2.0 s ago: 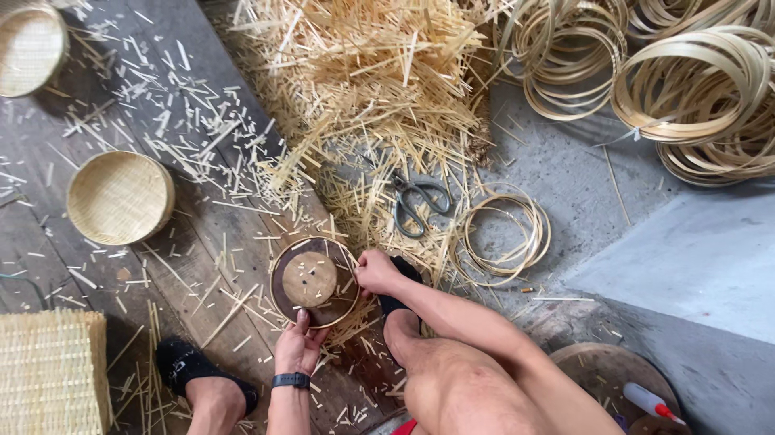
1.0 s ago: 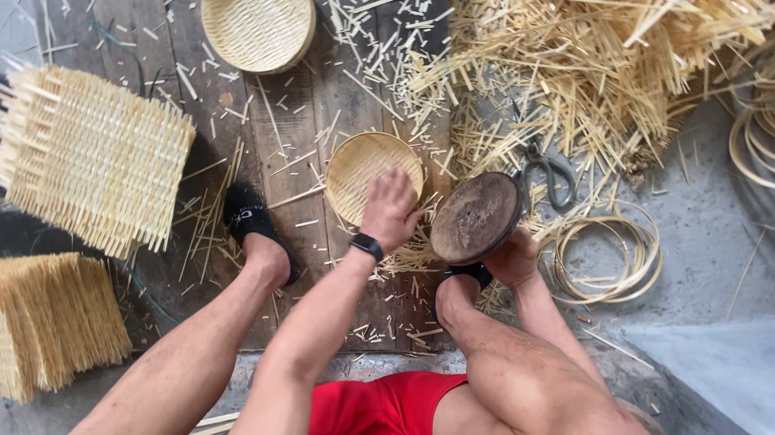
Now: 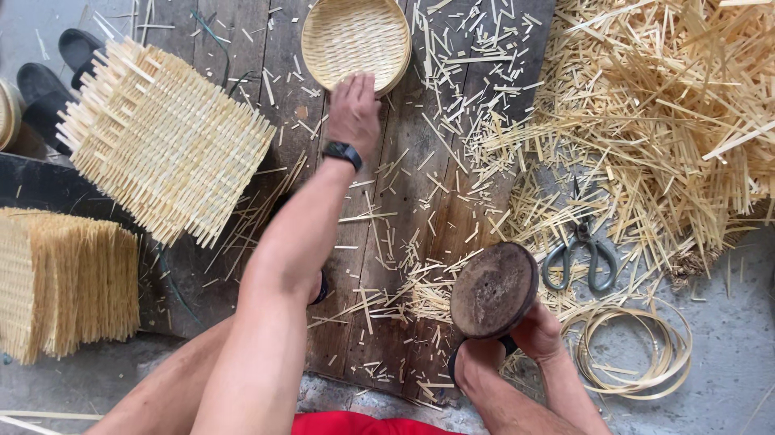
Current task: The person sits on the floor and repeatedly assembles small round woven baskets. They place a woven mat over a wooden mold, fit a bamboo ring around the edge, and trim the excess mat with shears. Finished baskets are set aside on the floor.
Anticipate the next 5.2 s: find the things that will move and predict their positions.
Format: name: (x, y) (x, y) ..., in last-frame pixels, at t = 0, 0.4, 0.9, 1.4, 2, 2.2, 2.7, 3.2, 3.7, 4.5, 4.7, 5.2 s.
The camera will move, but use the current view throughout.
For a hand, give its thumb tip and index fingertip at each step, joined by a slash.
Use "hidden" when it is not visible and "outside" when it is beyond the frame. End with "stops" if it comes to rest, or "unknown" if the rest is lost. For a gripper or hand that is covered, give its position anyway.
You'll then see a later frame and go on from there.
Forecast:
round wooden mold: (494, 290) (449, 229) (439, 227) (439, 227) hidden hidden hidden hidden hidden hidden hidden hidden
small round woven basket: (356, 43) (359, 86) stops
square woven bamboo mat: (170, 139) (170, 139) (160, 125) (341, 141) (440, 238) (436, 245) (445, 248) stops
thin bamboo ring: hidden hidden hidden hidden hidden hidden hidden (576, 313) (502, 309) (447, 234) stops
left hand: (373, 97)/(374, 76) (416, 204)/(417, 191) (237, 167)/(219, 145) (346, 213)/(357, 194) (393, 227)/(383, 215) (382, 235)/(366, 212) (333, 209)/(314, 193) (518, 221)/(510, 216) (451, 221)/(459, 244) (399, 212)/(396, 202) (392, 221)/(393, 208) (394, 221)/(391, 210)
right hand: (532, 302)/(506, 282) (496, 234)/(474, 229) (523, 248)/(514, 244) (535, 250)/(508, 243) (477, 250)/(486, 245) (516, 267)/(525, 259) (585, 374)/(593, 369) (651, 401)/(641, 381) (594, 267)/(571, 293) (500, 239)/(504, 230) (491, 240)/(496, 230) (492, 242)/(494, 236)

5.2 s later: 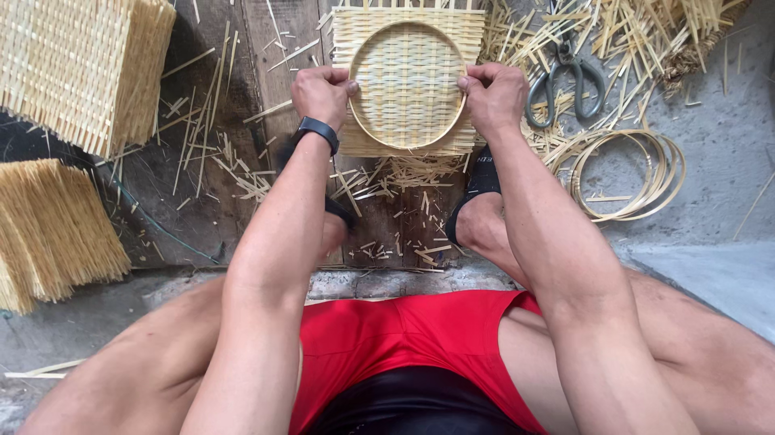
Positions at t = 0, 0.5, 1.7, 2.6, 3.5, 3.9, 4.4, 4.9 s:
round wooden mold: hidden hidden hidden (420, 80) (424, 89) (425, 93) (425, 95) (428, 105)
square woven bamboo mat: (408, 82) (408, 82) (413, 87) (431, 74) (431, 86) (429, 90) (430, 96) (429, 109)
large metal shears: (566, 70) (566, 70) (566, 70) (566, 70) (534, 140) (505, 96) (506, 95) (491, 88)
left hand: (353, 84)/(347, 72) (357, 84)/(350, 75) (407, 31)/(410, 31) (391, 129)/(404, 124) (452, 117)/(412, 49) (444, 119)/(404, 53) (437, 128)/(416, 51) (430, 142)/(438, 60)
right hand: (464, 80)/(466, 72) (469, 78)/(471, 72) (418, 30)/(423, 18) (568, 101)/(578, 85) (518, 157)/(547, 144) (516, 113)/(534, 98) (506, 115)/(534, 95) (506, 107)/(530, 97)

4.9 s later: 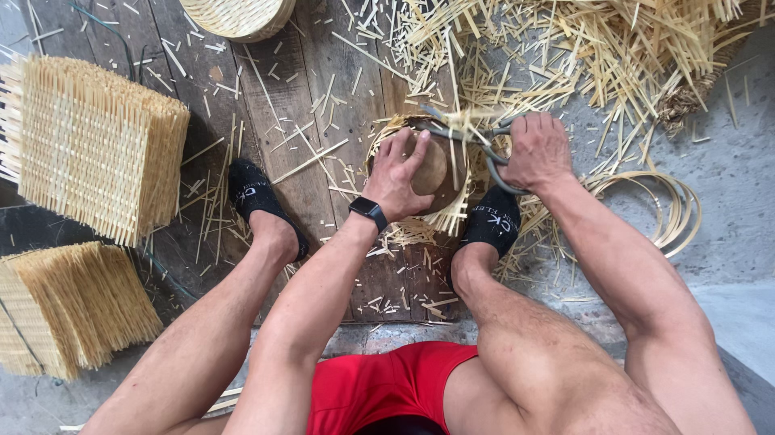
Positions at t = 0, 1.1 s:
large metal shears: (484, 139) (539, 177)
left hand: (428, 196)/(425, 124) (515, 174)/(490, 148)
right hand: (503, 154)/(527, 142) (519, 201)/(519, 197)

